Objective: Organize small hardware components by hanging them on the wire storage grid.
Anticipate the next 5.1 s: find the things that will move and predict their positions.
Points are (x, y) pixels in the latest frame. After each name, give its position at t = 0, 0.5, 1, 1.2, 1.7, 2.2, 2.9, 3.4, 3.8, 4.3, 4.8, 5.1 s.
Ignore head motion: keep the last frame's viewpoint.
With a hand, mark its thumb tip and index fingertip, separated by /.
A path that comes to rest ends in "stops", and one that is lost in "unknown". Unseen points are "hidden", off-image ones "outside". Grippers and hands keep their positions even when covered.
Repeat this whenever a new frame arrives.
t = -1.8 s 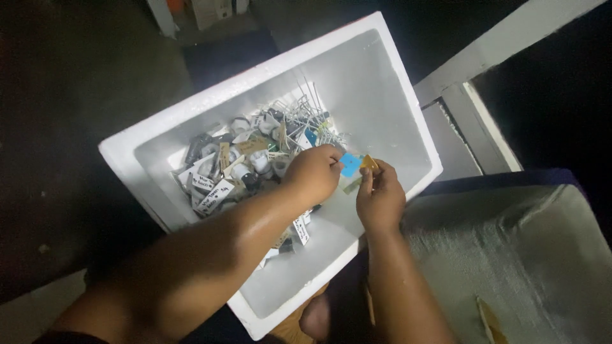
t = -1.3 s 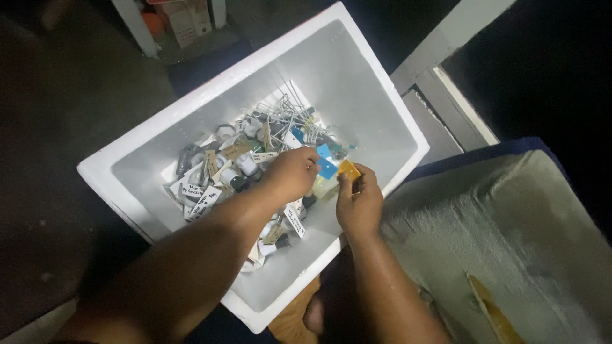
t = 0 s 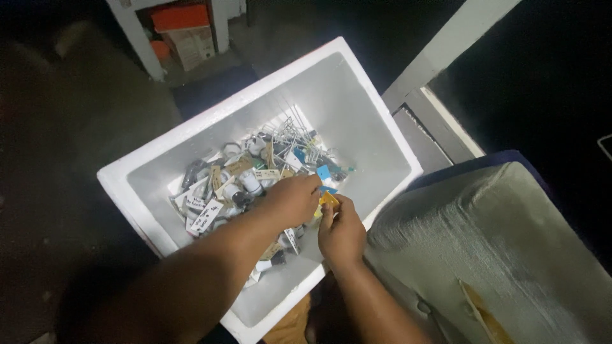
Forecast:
clear packet with blue header card and blue parts: (324, 192) (328, 201) (324, 194) (320, 190) (317, 186) (327, 205) (361, 230) (441, 250) (563, 294) outside outside outside
clear packet with yellow header card and yellow parts: (325, 204) (334, 212) (344, 211) (346, 213) (352, 221) hidden hidden (323, 194) stops
left hand: (316, 192)/(317, 187) (324, 188)/(326, 184) (318, 174)/(319, 172) (317, 172)/(315, 169) (311, 173)/(311, 169) (321, 191)/(323, 184) (352, 222)/(354, 216) (415, 286)/(433, 219) (535, 332)/(570, 263) outside outside outside
right hand: (328, 205)/(332, 199) (341, 206)/(349, 194) (351, 202)/(354, 192) (351, 202)/(352, 194) (357, 206)/(357, 196) (331, 210)/(330, 208) (378, 224)/(371, 226) (454, 263)/(440, 266) (600, 298)/(567, 291) outside outside outside

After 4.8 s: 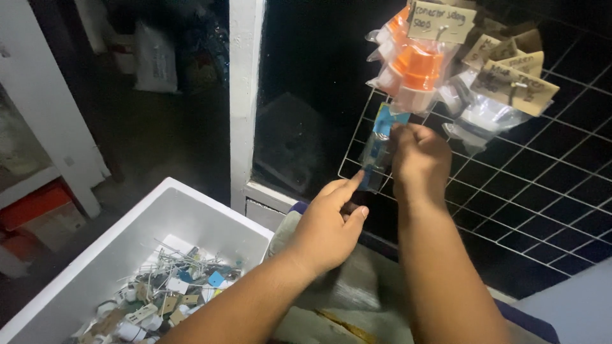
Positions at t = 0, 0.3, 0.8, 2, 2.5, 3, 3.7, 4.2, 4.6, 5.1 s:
clear packet with blue header card and blue parts: (382, 143) (382, 143) (378, 134) (372, 108) (369, 111) (368, 112) (368, 136) (368, 136) hidden hidden
left hand: (362, 210)/(360, 173) (363, 204)/(362, 172) (366, 208)/(358, 176) (375, 120)/(377, 125) (367, 119)/(366, 125) (371, 124)/(366, 133) (339, 190)/(337, 170) (235, 296)/(254, 282) (185, 323)/(196, 314) (188, 343)/(193, 339)
right hand: (389, 128)/(386, 132) (395, 130)/(392, 133) (390, 134)/(391, 135) (388, 121)/(399, 121) (374, 123)/(389, 121) (382, 129)/(388, 127) (358, 169)/(365, 171) (247, 286)/(250, 278) (212, 313)/(214, 306) (228, 302)/(223, 299)

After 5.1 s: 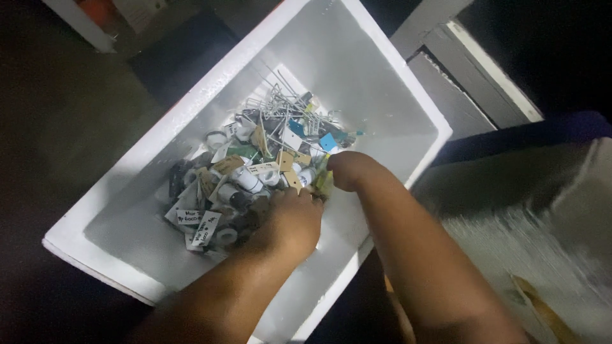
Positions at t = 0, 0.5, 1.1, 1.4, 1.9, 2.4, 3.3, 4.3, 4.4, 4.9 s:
clear packet with blue header card and teal part: (333, 141) (333, 141) (328, 137) (324, 149) (349, 181) (355, 190) (361, 192) (453, 261) (481, 286) outside
left hand: (308, 218)/(312, 215) (296, 227)/(313, 206) (306, 217)/(314, 202) (311, 187)/(318, 172) (351, 194)/(347, 171) (339, 215)/(350, 200) (340, 206)/(348, 195) (406, 292)/(405, 256) (429, 317)/(418, 269) outside
right hand: (336, 176)/(329, 167) (340, 149)/(338, 140) (340, 150)/(343, 149) (332, 167)/(340, 153) (352, 207)/(353, 185) (357, 183)/(363, 166) (370, 183)/(374, 173) (479, 234)/(462, 221) (503, 253)/(483, 237) outside

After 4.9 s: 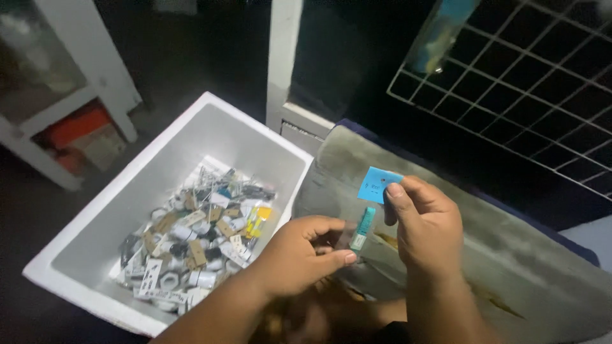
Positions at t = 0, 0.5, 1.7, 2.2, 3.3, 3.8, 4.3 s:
clear packet with blue header card and teal part: (371, 206) (434, 130) (451, 5) (452, 5) (424, 11) hidden hidden
left hand: (352, 253)/(356, 226) (399, 181)/(393, 165) (429, 55)/(441, 27) (432, 61)/(422, 25) (308, 148)/(324, 136) (236, 217)/(244, 214) (226, 240)/(232, 236)
right hand: (391, 185)/(381, 192) (447, 126)/(439, 117) (455, 20)/(458, 26) (451, 24)/(456, 34) (330, 157)/(333, 143) (249, 218)/(254, 217) (256, 205)/(257, 200)

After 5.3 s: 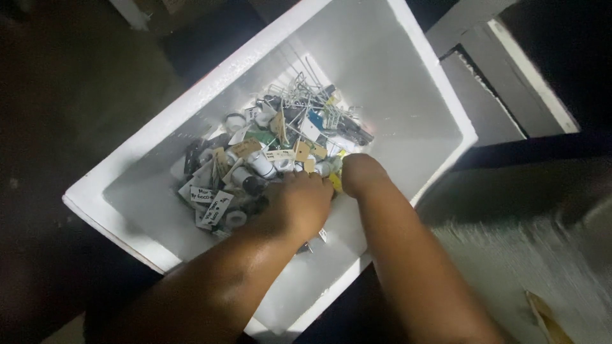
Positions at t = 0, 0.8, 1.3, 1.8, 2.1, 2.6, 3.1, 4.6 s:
clear packet with yellow header card and yellow parts: (338, 172) (367, 181) (369, 170) (364, 175) (366, 176) (375, 183) (381, 181) (384, 170)
left hand: (315, 193)/(319, 191) (358, 179)/(357, 139) (361, 177)/(358, 157) (364, 187)/(359, 174) (367, 185)/(362, 168) (358, 196)/(366, 174) (354, 220)/(359, 191) (346, 181)/(343, 160)
right hand: (352, 182)/(348, 175) (369, 194)/(385, 176) (370, 187)/(366, 184) (362, 190)/(361, 189) (360, 193)/(361, 192) (383, 183)/(371, 177) (387, 178)/(376, 175) (394, 176)/(386, 172)

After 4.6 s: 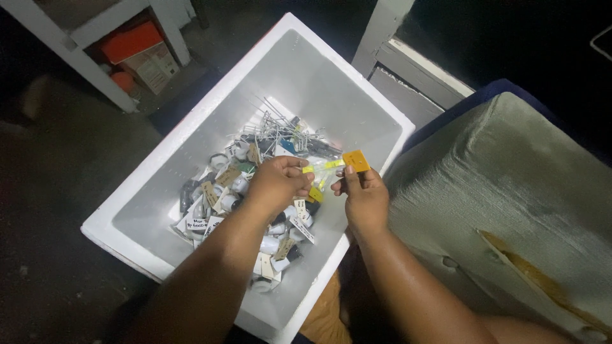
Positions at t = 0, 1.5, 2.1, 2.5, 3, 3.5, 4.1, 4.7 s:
clear packet with yellow header card and yellow parts: (339, 164) (496, 210) outside outside outside outside outside outside
left hand: (310, 179)/(306, 165) (528, 213)/(505, 213) outside outside outside outside outside outside
right hand: (349, 167)/(344, 167) (516, 217)/(513, 195) outside outside outside outside outside outside

